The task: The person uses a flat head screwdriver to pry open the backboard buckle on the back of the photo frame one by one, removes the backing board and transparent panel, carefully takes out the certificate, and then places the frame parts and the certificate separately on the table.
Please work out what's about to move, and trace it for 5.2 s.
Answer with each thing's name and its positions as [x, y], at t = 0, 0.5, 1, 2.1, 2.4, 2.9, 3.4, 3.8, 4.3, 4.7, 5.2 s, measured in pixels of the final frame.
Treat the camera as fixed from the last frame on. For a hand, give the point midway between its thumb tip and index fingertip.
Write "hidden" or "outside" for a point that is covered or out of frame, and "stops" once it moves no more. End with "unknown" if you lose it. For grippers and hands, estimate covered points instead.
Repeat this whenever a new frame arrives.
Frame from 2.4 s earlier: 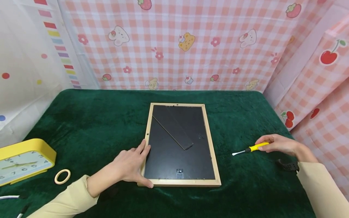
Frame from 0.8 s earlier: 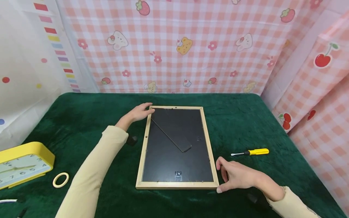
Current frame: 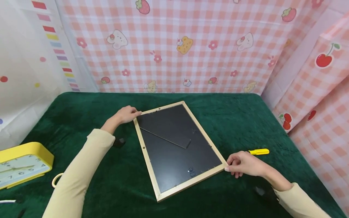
wooden photo frame: [178, 147] [168, 152] [170, 157] [175, 160] stops
black backing board with stand: [178, 146] [169, 151] [170, 156] [175, 158] stops
left hand: [141, 113] [121, 132] [119, 164] [129, 151] [129, 150] [132, 132] stops
right hand: [223, 165] [218, 145] [212, 129] [213, 128] [213, 128] [204, 128] [178, 148] [171, 152] stops

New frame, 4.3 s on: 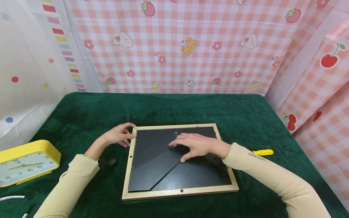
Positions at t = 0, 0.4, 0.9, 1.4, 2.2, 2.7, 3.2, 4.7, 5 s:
black backing board with stand: [179, 158] [179, 158] [179, 158] [179, 158] [183, 157] [191, 155] stops
right hand: [174, 151] [175, 150] [175, 150] [176, 149] [179, 146] [186, 148] [189, 146] [231, 139] [225, 126]

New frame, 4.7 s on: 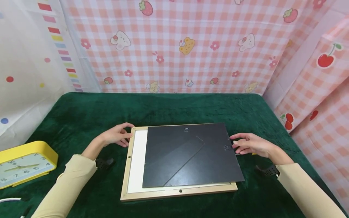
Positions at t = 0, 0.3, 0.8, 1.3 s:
black backing board with stand: [191, 155] [191, 155] [191, 156] [203, 154]
right hand: [230, 138] [223, 126] [218, 127] [235, 128]

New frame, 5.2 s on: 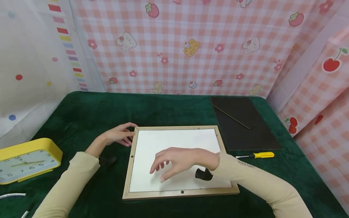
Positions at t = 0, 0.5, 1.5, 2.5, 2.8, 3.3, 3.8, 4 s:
pink-bordered paper certificate: [180, 145] [180, 145] [178, 147] [179, 146] [179, 146] [182, 148] [190, 162] hidden
right hand: [156, 173] [141, 183] [138, 181] [140, 183] [138, 182] [144, 170] [171, 142] unknown

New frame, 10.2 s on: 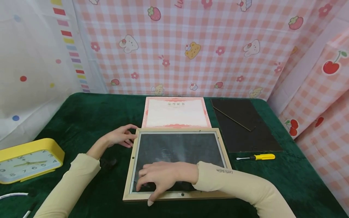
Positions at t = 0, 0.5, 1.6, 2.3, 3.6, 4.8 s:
transparent plastic panel: [181, 157] [181, 157] [179, 156] [180, 153] [194, 142] [253, 135]
left hand: [139, 131] [138, 135] [140, 135] [140, 132] [140, 137] [138, 138]
right hand: [143, 193] [146, 195] [145, 190] [138, 181] [165, 139] [274, 79]

